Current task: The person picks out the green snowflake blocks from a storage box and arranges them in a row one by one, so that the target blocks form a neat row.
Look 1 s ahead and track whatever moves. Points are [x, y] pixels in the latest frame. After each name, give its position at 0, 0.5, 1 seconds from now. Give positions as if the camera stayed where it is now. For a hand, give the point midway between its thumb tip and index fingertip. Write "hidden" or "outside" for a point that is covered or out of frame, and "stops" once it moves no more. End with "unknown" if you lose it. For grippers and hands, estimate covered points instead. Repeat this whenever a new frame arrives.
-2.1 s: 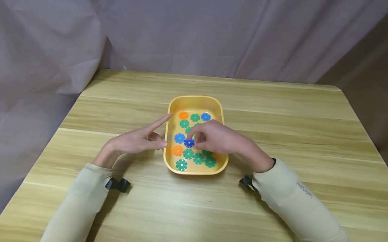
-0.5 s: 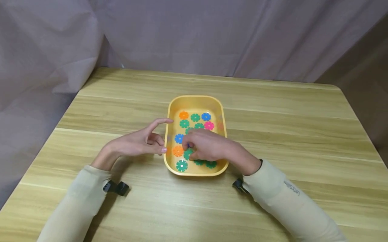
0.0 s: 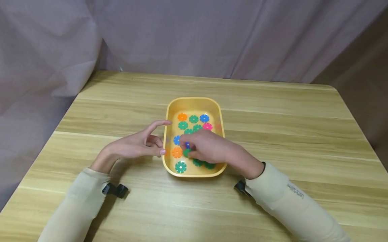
green snowflake block: [187, 153] [191, 138] [215, 118]
right hand: [194, 154] [197, 141] [222, 120]

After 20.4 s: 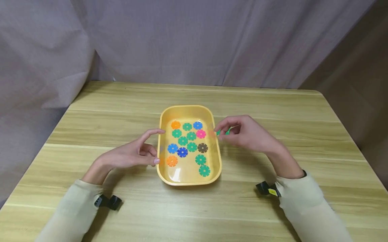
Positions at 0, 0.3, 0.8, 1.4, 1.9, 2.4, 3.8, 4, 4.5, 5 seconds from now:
green snowflake block: [201, 159] [201, 159] [201, 159] [201, 159] [200, 159] [202, 158] [214, 135] [219, 132] [229, 125] [238, 120]
right hand: [224, 136] [214, 145] [208, 153] [207, 159] [207, 159] [211, 157] [220, 137] [224, 133] [233, 126] [243, 121]

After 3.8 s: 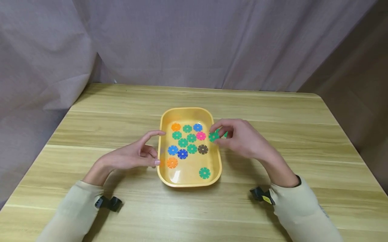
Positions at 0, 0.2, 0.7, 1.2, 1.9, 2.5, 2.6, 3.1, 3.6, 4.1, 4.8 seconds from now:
green snowflake block: [214, 136] [219, 134] [229, 127] [237, 122] [245, 123] [249, 129] [249, 130] [249, 134] stops
right hand: [219, 138] [224, 134] [233, 128] [242, 122] [251, 122] [254, 129] [254, 130] [254, 133] [254, 134] [255, 130] [234, 133]

